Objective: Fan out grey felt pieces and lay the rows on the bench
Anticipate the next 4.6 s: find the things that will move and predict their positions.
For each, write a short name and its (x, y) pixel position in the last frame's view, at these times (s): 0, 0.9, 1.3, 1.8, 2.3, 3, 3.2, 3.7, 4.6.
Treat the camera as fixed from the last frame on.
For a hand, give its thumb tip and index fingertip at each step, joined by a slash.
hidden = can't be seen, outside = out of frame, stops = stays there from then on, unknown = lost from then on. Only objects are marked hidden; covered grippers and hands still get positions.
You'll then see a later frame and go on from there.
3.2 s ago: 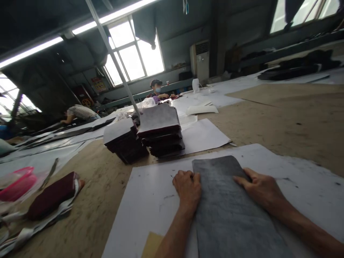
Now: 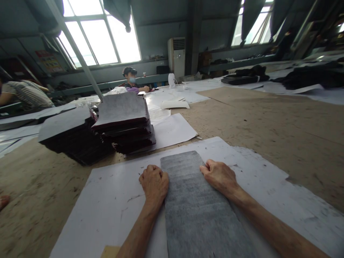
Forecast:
long stack of grey felt pieces: (197, 208) (200, 213) (199, 213) (199, 212) (199, 212) (199, 211) (200, 213) stops
left hand: (161, 173)/(164, 177) (171, 174)/(167, 162) (170, 173)/(166, 169) (162, 169)/(164, 177) (163, 171)/(164, 177) (165, 170)/(164, 165) (168, 176)/(166, 170) (167, 173)/(163, 178) (162, 172)/(161, 168)
right hand: (203, 166)/(206, 171) (196, 168)/(194, 157) (196, 169)/(196, 158) (198, 163)/(204, 168) (198, 164)/(204, 168) (197, 167)/(197, 156) (196, 170)/(196, 160) (198, 164)/(200, 166) (199, 162)/(200, 161)

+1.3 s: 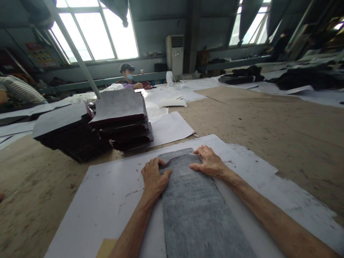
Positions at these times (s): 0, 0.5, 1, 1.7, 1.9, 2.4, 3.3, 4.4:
long stack of grey felt pieces: (195, 206) (195, 205) (194, 206) (195, 204) (196, 206) (195, 206) (195, 207) (200, 225)
left hand: (167, 169)/(164, 165) (159, 166)/(161, 172) (160, 167)/(161, 173) (163, 166)/(161, 162) (165, 172)/(164, 167) (164, 169)/(160, 174) (160, 168)/(158, 165) (164, 171)/(175, 166)
right hand: (192, 165)/(193, 154) (194, 159)/(200, 164) (195, 160)/(200, 164) (193, 163)/(193, 153) (192, 166)/(193, 157) (195, 160)/(196, 162) (195, 159)/(196, 157) (175, 189)/(178, 170)

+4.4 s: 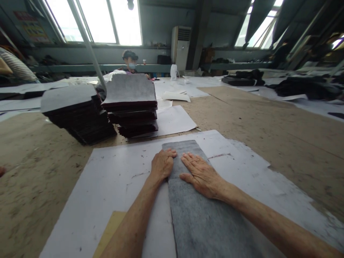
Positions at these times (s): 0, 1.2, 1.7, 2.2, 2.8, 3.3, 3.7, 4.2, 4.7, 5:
long stack of grey felt pieces: (200, 205) (197, 210) (199, 200) (201, 210) (201, 207) (199, 198) (199, 193) (199, 194) (198, 197) (199, 199)
left hand: (169, 158)/(179, 155) (173, 159)/(179, 155) (175, 159)/(179, 156) (174, 157)/(173, 157) (176, 174)/(172, 165) unknown
right hand: (180, 174)/(182, 158) (175, 184)/(179, 164) (202, 167)/(201, 156) (201, 168)/(200, 155) (204, 169)/(207, 167) (208, 167)/(219, 175) (210, 171)/(221, 179) (210, 173)/(219, 180) (208, 174)/(207, 160) (208, 175)/(213, 172)

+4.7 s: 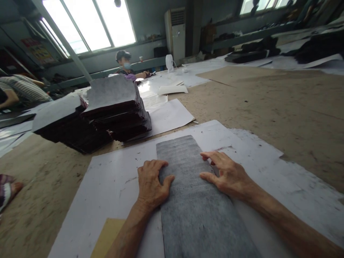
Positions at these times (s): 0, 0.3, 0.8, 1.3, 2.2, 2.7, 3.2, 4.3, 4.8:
long stack of grey felt pieces: (192, 199) (195, 201) (195, 200) (195, 202) (199, 211) (198, 210) (197, 210) (198, 206) (194, 197)
left hand: (170, 175)/(167, 166) (171, 175)/(164, 171) (166, 174)/(157, 183) (167, 175)/(158, 183) (168, 184)/(160, 188) (167, 186)/(163, 189) unknown
right hand: (204, 172)/(201, 157) (203, 173)/(210, 169) (207, 170)/(220, 178) (206, 171)/(216, 175) (206, 173)/(220, 179) (208, 174)/(218, 180) (209, 176)/(222, 180) (210, 175)/(221, 181) (210, 173)/(211, 161)

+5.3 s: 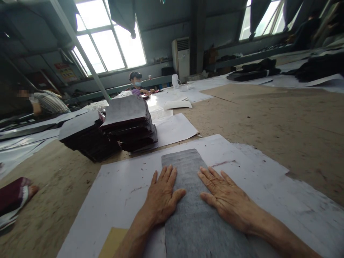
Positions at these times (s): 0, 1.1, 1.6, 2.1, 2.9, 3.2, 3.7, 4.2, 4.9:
long stack of grey felt pieces: (193, 208) (193, 208) (193, 208) (196, 213) (197, 222) (197, 220) (194, 216) (197, 220) (199, 226)
left hand: (183, 189)/(175, 169) (158, 176)/(157, 170) (162, 179)/(162, 173) (162, 179)/(164, 171) (163, 180)/(166, 174) stops

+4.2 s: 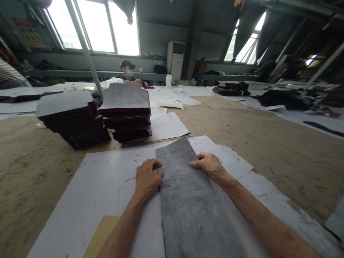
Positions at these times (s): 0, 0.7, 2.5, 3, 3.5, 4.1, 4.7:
long stack of grey felt pieces: (189, 205) (190, 210) (195, 219) (186, 194) (183, 185) (183, 185) hidden
small fanned bunch of grey felt pieces: (178, 150) (179, 153) hidden (217, 164) (218, 164) (224, 161) (224, 168)
left hand: (160, 173)/(161, 167) (160, 172)/(160, 167) (171, 182)/(167, 184) (165, 179)/(160, 183) unknown

